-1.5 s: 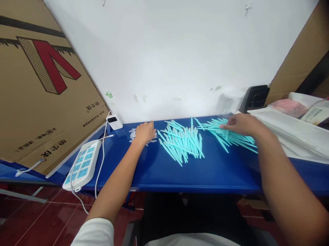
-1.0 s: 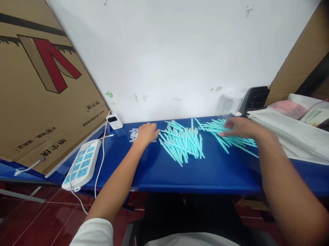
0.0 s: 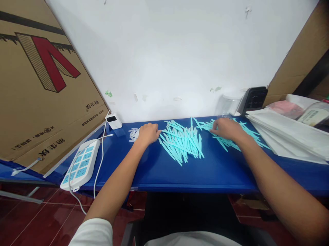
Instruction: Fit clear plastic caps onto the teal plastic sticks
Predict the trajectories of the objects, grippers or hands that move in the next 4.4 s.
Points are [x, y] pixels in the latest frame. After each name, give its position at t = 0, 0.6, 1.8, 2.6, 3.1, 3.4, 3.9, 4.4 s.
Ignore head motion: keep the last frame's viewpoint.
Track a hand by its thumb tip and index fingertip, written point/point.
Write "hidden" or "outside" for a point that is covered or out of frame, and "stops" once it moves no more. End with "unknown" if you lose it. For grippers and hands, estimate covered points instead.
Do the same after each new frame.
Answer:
pile of teal plastic sticks: [232, 135] [232, 135] [232, 135] [232, 135] [232, 135] [226, 134] stops
right hand: [212, 131]/[215, 131] [200, 128]/[205, 132] [206, 127]/[208, 129] [209, 125]/[212, 128] [210, 138]/[219, 134] [214, 132]/[226, 136] [219, 129]/[224, 130] [218, 139]/[225, 141]

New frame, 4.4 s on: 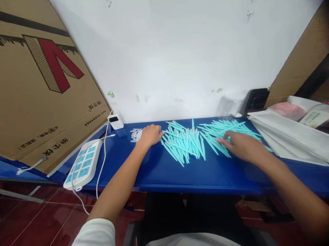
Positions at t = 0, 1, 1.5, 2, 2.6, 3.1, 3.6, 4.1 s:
small bunch of teal sticks: hidden hidden [255, 135] [239, 135] hidden hidden hidden hidden

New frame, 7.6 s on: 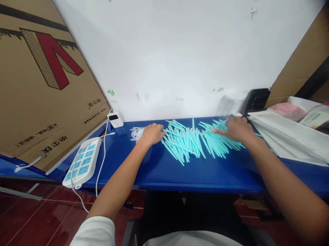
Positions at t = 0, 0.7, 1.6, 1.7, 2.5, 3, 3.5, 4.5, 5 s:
pile of teal plastic sticks: [224, 137] [225, 136] [228, 134] [229, 133] [238, 134] [241, 133] [246, 134] [241, 133] [241, 133]
small bunch of teal sticks: hidden hidden hidden hidden hidden hidden hidden [200, 134] [188, 135]
left hand: [166, 133]/[161, 132] [166, 133]/[162, 132] [166, 134]/[163, 133] [166, 133]/[163, 132] [167, 134]/[163, 133] [167, 134]/[163, 133] [166, 133]/[162, 133] [178, 126]/[176, 128] [180, 125]/[173, 137]
right hand: [212, 128]/[227, 122] [214, 132]/[234, 123] [205, 130]/[231, 123] [206, 129]/[232, 123] [217, 127]/[244, 123] [222, 128]/[250, 122] [212, 121]/[222, 121] [192, 132]/[199, 141] [187, 134]/[190, 144]

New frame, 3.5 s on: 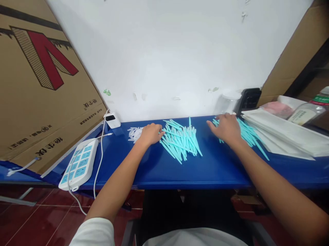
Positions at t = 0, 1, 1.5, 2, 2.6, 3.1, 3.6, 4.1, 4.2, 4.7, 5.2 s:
small bunch of teal sticks: hidden [197, 133] [186, 134] [184, 131] [183, 129] [208, 113] hidden hidden hidden hidden hidden
small bunch of teal sticks: hidden hidden hidden hidden hidden hidden hidden [239, 120] [228, 119] [186, 134] [186, 131]
left hand: [164, 133]/[160, 133] [176, 125]/[174, 128] [178, 125]/[171, 137] [175, 122]/[167, 134] [171, 118]/[165, 130] [148, 122]/[142, 128] [148, 124]/[142, 129] [145, 123]/[138, 127] [147, 120]/[141, 123] [180, 130]/[175, 139] [183, 131]/[176, 139]
right hand: [209, 120]/[218, 120] [189, 132]/[196, 140] [185, 133]/[187, 143] [183, 130]/[194, 132] [184, 127]/[194, 133] [207, 113]/[214, 119] [235, 120]/[242, 125] [236, 121]/[237, 127] [225, 120]/[227, 129] [183, 135]/[185, 144] [186, 126]/[185, 135]

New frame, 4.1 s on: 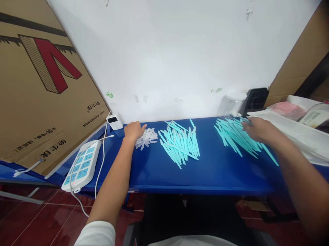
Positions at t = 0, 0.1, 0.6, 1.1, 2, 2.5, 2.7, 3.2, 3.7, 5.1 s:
small bunch of teal sticks: [244, 122] [231, 121] [187, 136] [187, 134] [188, 139] [199, 124] [225, 118] hidden hidden hidden
small bunch of teal sticks: hidden hidden hidden hidden hidden hidden hidden hidden [201, 146] [191, 140]
left hand: [146, 125]/[140, 128] [148, 122]/[143, 125] [181, 132]/[177, 142] [185, 134]/[178, 142] [179, 129]/[169, 137] [153, 112]/[152, 125] [152, 119]/[147, 127] [150, 130]/[144, 132] [163, 129]/[159, 129] [185, 134]/[183, 142]
right hand: [240, 123]/[242, 129] [229, 122]/[231, 131] [184, 138]/[187, 147] [187, 129]/[186, 137] [185, 144]/[191, 149] [199, 124]/[202, 132] [227, 122]/[228, 126] [228, 120]/[233, 124] [188, 139]/[197, 144] [186, 133]/[186, 144]

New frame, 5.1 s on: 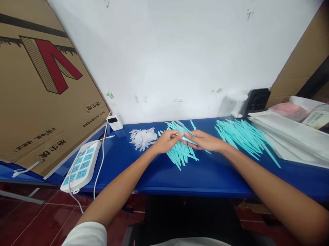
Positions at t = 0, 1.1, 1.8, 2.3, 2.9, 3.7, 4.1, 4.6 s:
small bunch of teal sticks: [190, 141] [185, 130] hidden hidden hidden hidden hidden hidden
small bunch of teal sticks: hidden hidden hidden hidden [192, 142] [187, 137] [187, 137] hidden
left hand: [185, 134]/[183, 143] [177, 127]/[170, 136] [149, 129]/[144, 132] [174, 127]/[172, 124] [186, 136]/[182, 146] [180, 130]/[171, 140] [177, 126]/[168, 135] [155, 126]/[149, 131]
right hand: [185, 133]/[185, 145] [186, 131]/[194, 138] [244, 133]/[244, 136] unknown

